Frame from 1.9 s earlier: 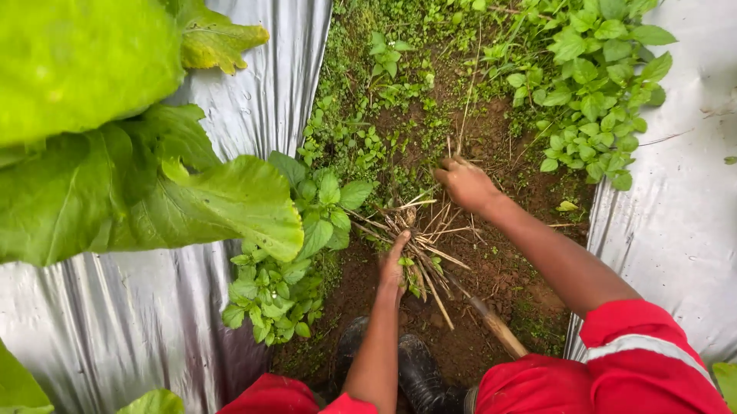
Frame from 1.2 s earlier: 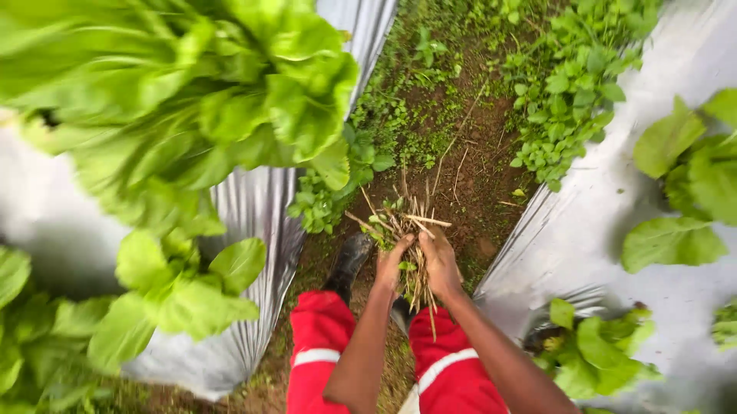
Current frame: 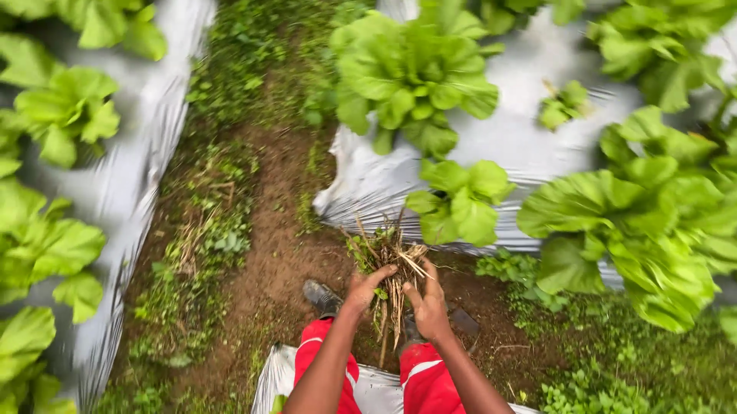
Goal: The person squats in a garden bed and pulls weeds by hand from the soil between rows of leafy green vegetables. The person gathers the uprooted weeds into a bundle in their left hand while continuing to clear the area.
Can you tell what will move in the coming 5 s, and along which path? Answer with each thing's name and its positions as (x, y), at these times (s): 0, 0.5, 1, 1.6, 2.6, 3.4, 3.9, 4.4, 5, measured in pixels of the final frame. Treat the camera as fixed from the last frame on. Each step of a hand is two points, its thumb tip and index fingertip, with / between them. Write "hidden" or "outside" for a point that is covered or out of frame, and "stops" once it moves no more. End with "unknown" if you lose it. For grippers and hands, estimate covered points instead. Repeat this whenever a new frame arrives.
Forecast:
bundle of dry stalks and weeds: (389, 262) (306, 261) (227, 248) (192, 249) stops
left hand: (396, 267)/(359, 266) (240, 270)/(225, 267) (132, 291)/(116, 267) (197, 363)/(190, 360) (201, 392)/(202, 390) (231, 392)/(231, 389) (234, 318)/(235, 316) (363, 278)/(359, 273) (379, 274)/(378, 269)
right hand: (406, 283)/(422, 256) (235, 271)/(270, 263) (134, 269)/(148, 265) (243, 261)/(261, 256) (345, 271)/(355, 275) (375, 281)/(379, 279) (433, 329)/(433, 328) (491, 384)/(486, 385) (482, 386)/(479, 387)

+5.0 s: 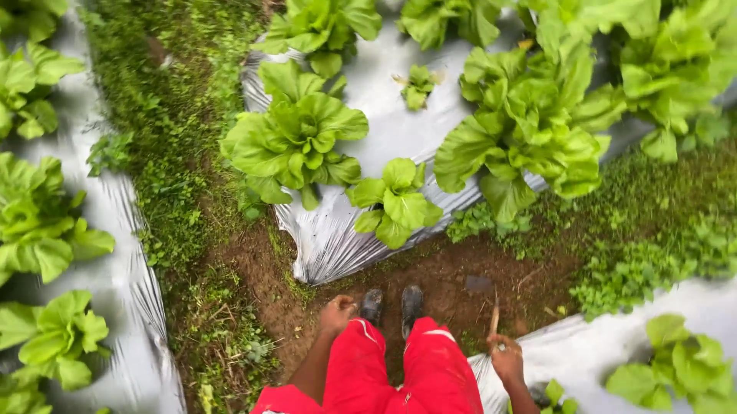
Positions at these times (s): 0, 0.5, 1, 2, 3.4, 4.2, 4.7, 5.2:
handful of small green weeds: hidden hidden hidden (519, 256) (518, 251) (513, 247) (505, 244) (517, 260)
left hand: (356, 305)/(354, 302) (366, 296)/(362, 294) (468, 283)/(467, 279) (509, 245)/(510, 242) (496, 240)/(504, 237) (487, 233)/(497, 229) (485, 229)/(496, 225) (486, 226)/(499, 223)
right hand: (489, 335)/(490, 337) (485, 380)/(483, 378) (482, 386)/(479, 385) (513, 254)/(525, 253) (514, 253)/(515, 247) (509, 252)/(511, 246) (499, 247)/(507, 243) (512, 262)/(517, 259)

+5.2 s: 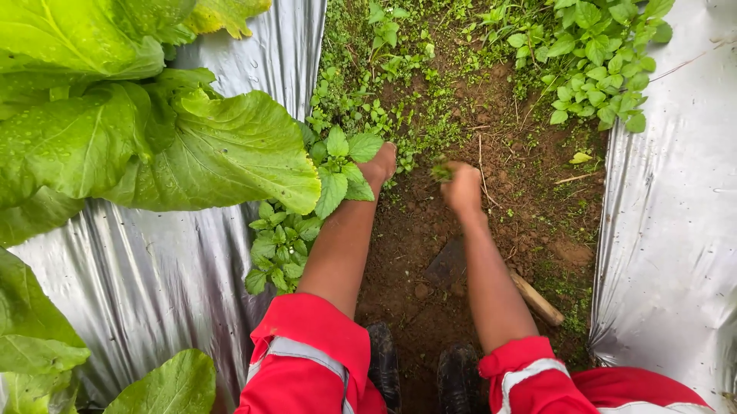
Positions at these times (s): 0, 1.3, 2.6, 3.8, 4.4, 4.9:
handful of small green weeds: (441, 173) (419, 158) (398, 146) (422, 181) (406, 217) (392, 259)
left hand: (371, 170)/(376, 148) (359, 161)/(371, 137) (344, 151)/(365, 130) (404, 122)/(403, 123) (372, 211)/(410, 202) (379, 238)/(390, 250)
right hand: (439, 183)/(438, 170) (422, 169)/(411, 157) (400, 151)/(396, 140) (420, 193)/(434, 172) (407, 226)/(406, 209) (365, 204)/(373, 183)

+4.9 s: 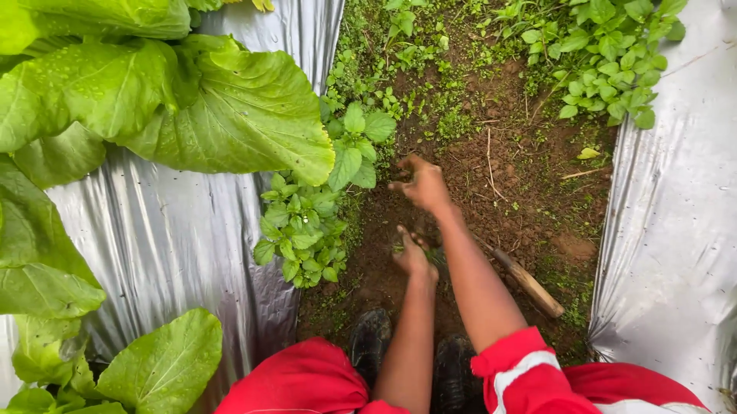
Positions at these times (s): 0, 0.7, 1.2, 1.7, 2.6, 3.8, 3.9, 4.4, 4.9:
left hand: (401, 225)/(411, 238) (404, 227)/(416, 245) (407, 229)/(413, 240) (406, 233)/(409, 240) (408, 233)/(402, 258) stops
right hand: (390, 190)/(399, 170) (394, 162)/(399, 154) (387, 189)/(391, 184) (387, 183)/(385, 178) (403, 154)/(392, 131) (408, 150)/(401, 138) (407, 160)/(398, 146) (399, 128)/(396, 121) (390, 117)/(395, 104)

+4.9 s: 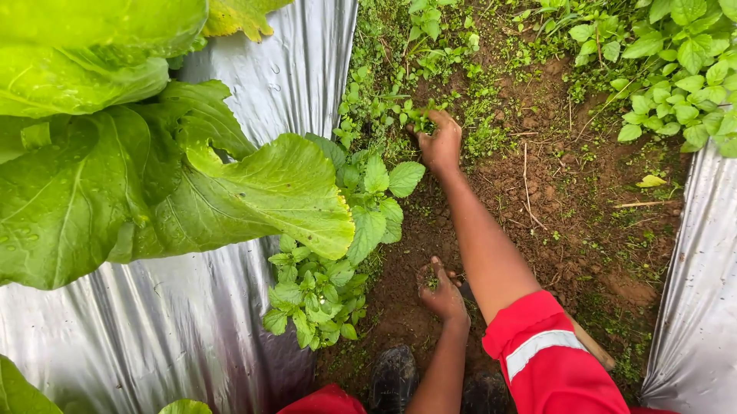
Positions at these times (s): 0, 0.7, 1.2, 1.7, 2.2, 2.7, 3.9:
handful of small green weeds: (431, 279) (433, 277) (430, 277) (430, 279) (453, 250) (443, 255) (429, 269)
left hand: (436, 259)/(426, 283) (439, 257)/(426, 277) (433, 256)/(427, 277) (434, 260)/(427, 278) (440, 236)/(449, 223) (453, 241)/(435, 248) (409, 271)/(412, 261)
right hand: (411, 130)/(416, 115) (416, 121)/(419, 112) (472, 162)/(474, 147) (408, 175)/(408, 167) (467, 263)/(460, 246) (471, 270)/(450, 237) (443, 179)/(441, 177)

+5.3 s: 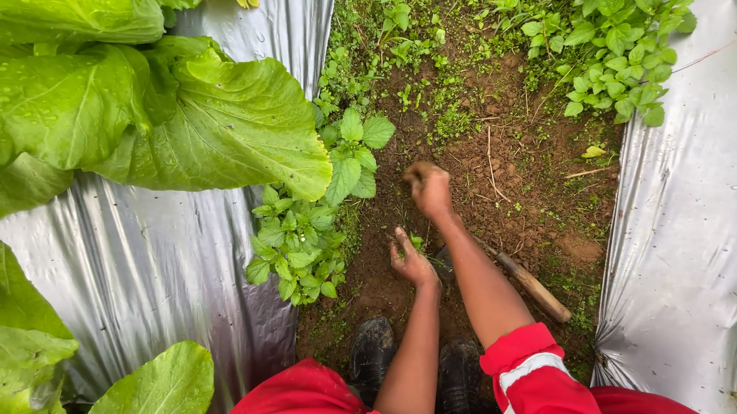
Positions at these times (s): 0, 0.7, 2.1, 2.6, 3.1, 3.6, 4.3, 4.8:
handful of small green weeds: (411, 244) (415, 245) (416, 238) (416, 237) (416, 238) (415, 239) (416, 238) (402, 232)
left hand: (397, 228)/(393, 244) (403, 230)/(408, 238) (421, 222)/(417, 222) (421, 222)/(417, 222) (421, 223)/(417, 224) (420, 222)/(418, 223) (414, 219)/(411, 220) (403, 216)/(395, 233)
right hand: (408, 181)/(405, 179) (406, 186)/(406, 178) (440, 139)/(442, 136) (443, 132)/(449, 132) (428, 171)/(423, 169) (430, 141)/(424, 137) (434, 169)/(423, 163) (431, 205)/(421, 193)

